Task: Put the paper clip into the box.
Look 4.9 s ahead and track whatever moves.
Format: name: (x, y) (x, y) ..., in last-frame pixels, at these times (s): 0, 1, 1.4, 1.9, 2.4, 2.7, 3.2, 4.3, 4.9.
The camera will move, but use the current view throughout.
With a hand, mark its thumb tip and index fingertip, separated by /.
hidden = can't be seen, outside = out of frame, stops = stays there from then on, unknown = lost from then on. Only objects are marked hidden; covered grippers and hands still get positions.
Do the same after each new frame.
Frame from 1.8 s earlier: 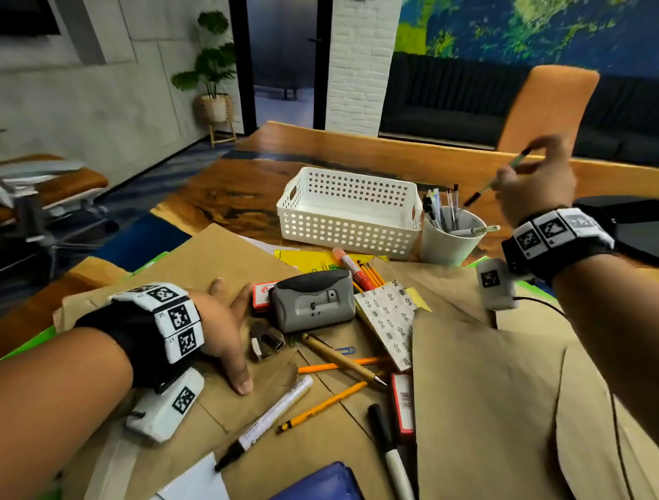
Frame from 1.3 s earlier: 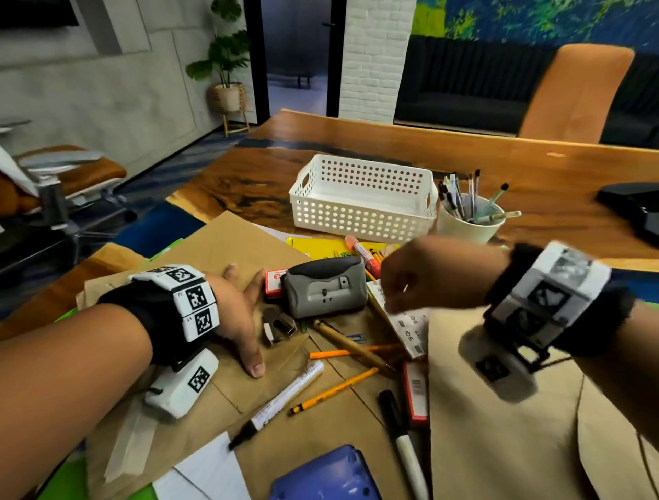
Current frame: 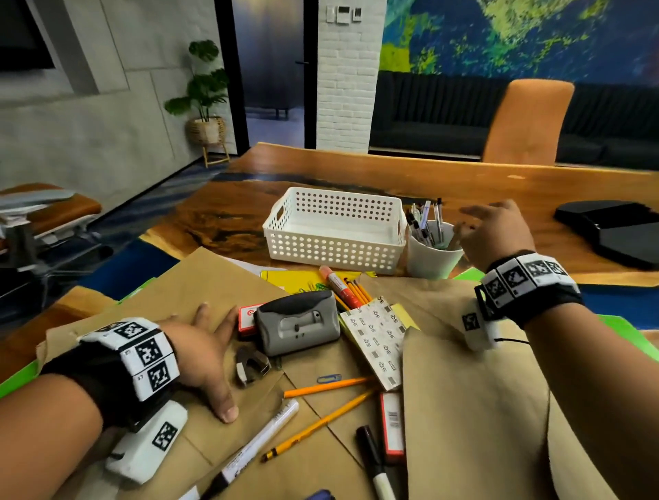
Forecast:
grey hole punch: (298, 322) (288, 271) (283, 254) (324, 326) (332, 339) stops
blue plastic tray: (320, 496) (320, 496) (320, 496) (320, 496) (324, 477) (325, 414) (325, 440) (327, 415) (327, 415)
sticky note pad with printed backing: (377, 338) (423, 310) (415, 312) (403, 332) (403, 332) (403, 332) (403, 332) (368, 254) (304, 214)
large brown envelope: (476, 418) (476, 418) (476, 418) (476, 418) outside (520, 470) (501, 495) (455, 374) (455, 374)
white pen cup: (432, 253) (432, 253) (432, 253) (432, 253) (432, 253) (432, 253) (432, 253) hidden (447, 241)
left hand: (242, 416)/(231, 299) (272, 263)/(273, 260) (262, 242)/(265, 243) (334, 343)/(333, 306) outside/(373, 447) (338, 447)/(358, 381) (338, 408)/(361, 382) (346, 234)/(349, 234) (285, 211)/(287, 211)
right hand: (460, 225)/(461, 215) (438, 321)/(412, 293) (428, 324)/(409, 301) (408, 407)/(381, 330) outside/(448, 404) (520, 438)/(487, 372) (498, 434)/(466, 349) (382, 239)/(390, 237) (450, 236)/(449, 236)

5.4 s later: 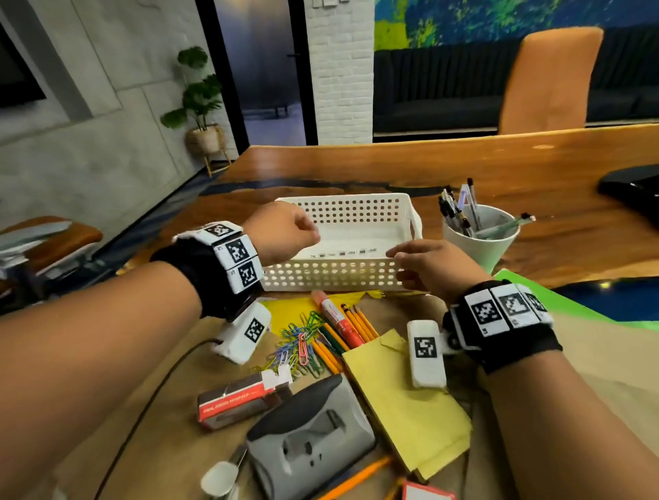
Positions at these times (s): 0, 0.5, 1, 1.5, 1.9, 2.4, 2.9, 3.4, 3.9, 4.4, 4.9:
yellow sticky note pad: (406, 402) (416, 400) (319, 218) (383, 261) (383, 261) (383, 261) hidden hidden hidden hidden hidden
yellow sticky note pad: hidden hidden (408, 405) (408, 405) (412, 403) (370, 300) (349, 245) (355, 255) (355, 255) (355, 255) hidden
sticky note pad with printed backing: hidden hidden hidden hidden hidden (412, 406) (412, 406) (412, 406) (409, 401) (348, 213) (346, 257)
left hand: (322, 233)/(317, 233) (375, 376)/(371, 340) (282, 221)/(294, 207) (324, 241)/(317, 252) (395, 389)/(370, 351) (339, 289)/(350, 285) (331, 229)/(309, 241) (371, 369)/(407, 323) (374, 371)/(396, 334) (312, 202)/(323, 199) (338, 244)/(335, 244)
right hand: (395, 257)/(385, 260) (417, 243)/(409, 242) (411, 249)/(405, 248) (414, 248)/(408, 249) (420, 257)/(409, 254) (425, 260)/(408, 253) (422, 261)/(404, 258) stops

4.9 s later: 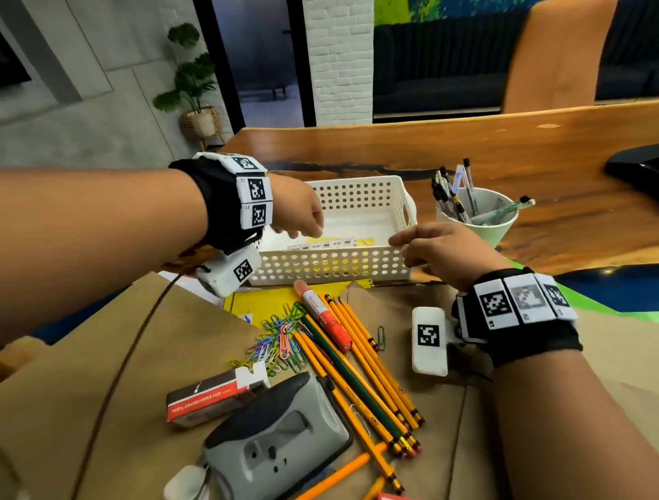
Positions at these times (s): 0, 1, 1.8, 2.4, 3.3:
grey hole punch: (278, 438) (288, 220) (276, 232) (271, 234) (264, 238)
blue plastic tray: outside outside outside outside (271, 450)
left hand: (324, 230)/(321, 230) (283, 192)/(283, 203) (274, 220)/(271, 217) (290, 289)/(269, 273) (264, 446)/(285, 444)
right hand: (408, 251)/(390, 245) (391, 248)/(380, 245) (390, 247)/(378, 244) (397, 242)/(381, 238) (369, 227)/(350, 218)

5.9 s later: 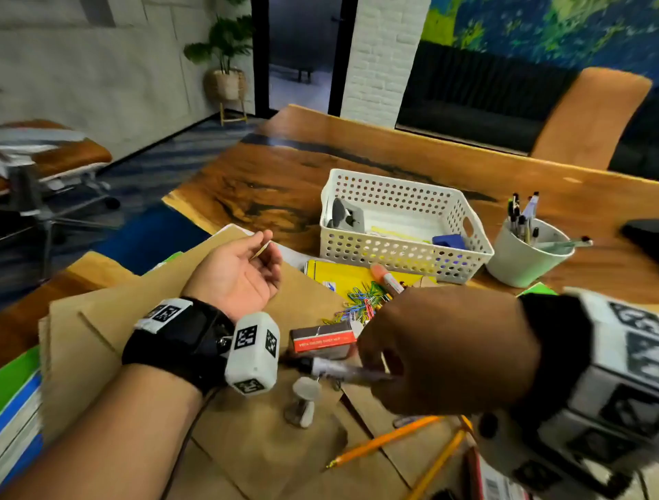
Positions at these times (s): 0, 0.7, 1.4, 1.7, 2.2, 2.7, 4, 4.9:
red and black paper clip box: (323, 341) (323, 341) (323, 341) (328, 317) (282, 267) (285, 269) (299, 264) (307, 277)
small bunch of coloured paper clips: hidden hidden hidden hidden (378, 270) (326, 273) (325, 245) hidden
left hand: (264, 235)/(273, 234) (264, 234)/(276, 231) (353, 326)/(349, 295) (318, 328)/(334, 307) (300, 288)/(308, 266) (282, 243)/(299, 248) (312, 295)/(315, 259) (322, 304)/(325, 264)
right hand: (388, 379)/(393, 370) (413, 225)/(407, 226) (425, 313)/(420, 305) (395, 301)/(380, 292) (368, 285)/(355, 276) (330, 286)/(318, 274) (332, 244)/(326, 244) (324, 258)/(321, 252)

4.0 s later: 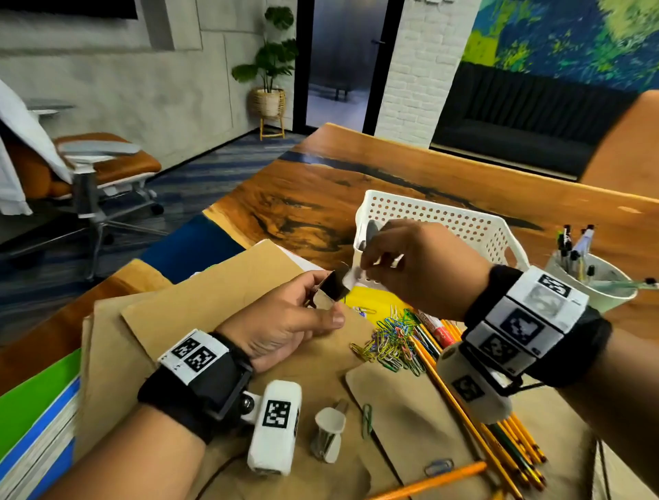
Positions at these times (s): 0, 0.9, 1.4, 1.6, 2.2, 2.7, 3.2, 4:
red and black paper clip box: (332, 289) (338, 302) (336, 298) (337, 301) (350, 293) (345, 299) (336, 298) (335, 296)
small bunch of coloured paper clips: hidden hidden hidden hidden (398, 336) (394, 289) (349, 282) hidden
left hand: (343, 322)/(347, 283) (353, 332)/(357, 290) (349, 325)/(353, 288) (350, 329)/(357, 291) (342, 315)/(345, 280) (347, 324)/(353, 285) stops
right hand: (367, 271)/(360, 271) (358, 286)/(356, 280) (364, 297)/(358, 290) (356, 295)/(365, 288) (397, 349)/(381, 338) (380, 268)/(381, 257) (356, 287)/(357, 284) (377, 289)/(355, 294)

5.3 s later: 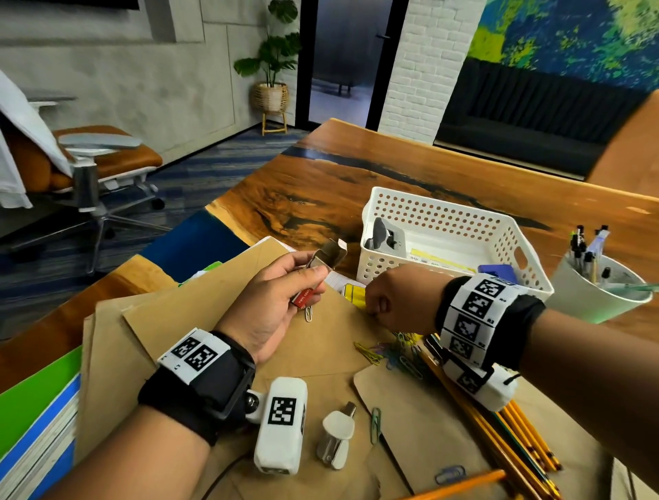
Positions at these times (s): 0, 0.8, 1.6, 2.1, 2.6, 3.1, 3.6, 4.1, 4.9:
red and black paper clip box: (318, 270) (327, 273) (297, 249) (323, 269) (327, 276) (324, 280) (325, 283) (325, 270) (345, 289)
white paper clip: (308, 312) hidden hidden (333, 329) hidden hidden hidden hidden hidden
yellow paper clips: (368, 353) (368, 353) (368, 353) (363, 315) (358, 268) (348, 285) hidden hidden hidden
left hand: (325, 270)/(326, 257) (342, 294)/(331, 258) (307, 257)/(295, 230) (330, 279)/(325, 251) (347, 297)/(338, 262) (348, 302)/(338, 263) (347, 305)/(339, 267) (337, 286)/(325, 253) (357, 317)/(349, 273)
right hand: (378, 312)/(368, 315) (343, 250)/(346, 252) (323, 316)/(305, 316) (367, 351)/(335, 323) (369, 271)/(366, 264) (365, 282)/(357, 284) (343, 281)/(336, 268) (396, 355)/(366, 326) (370, 259)/(370, 255)

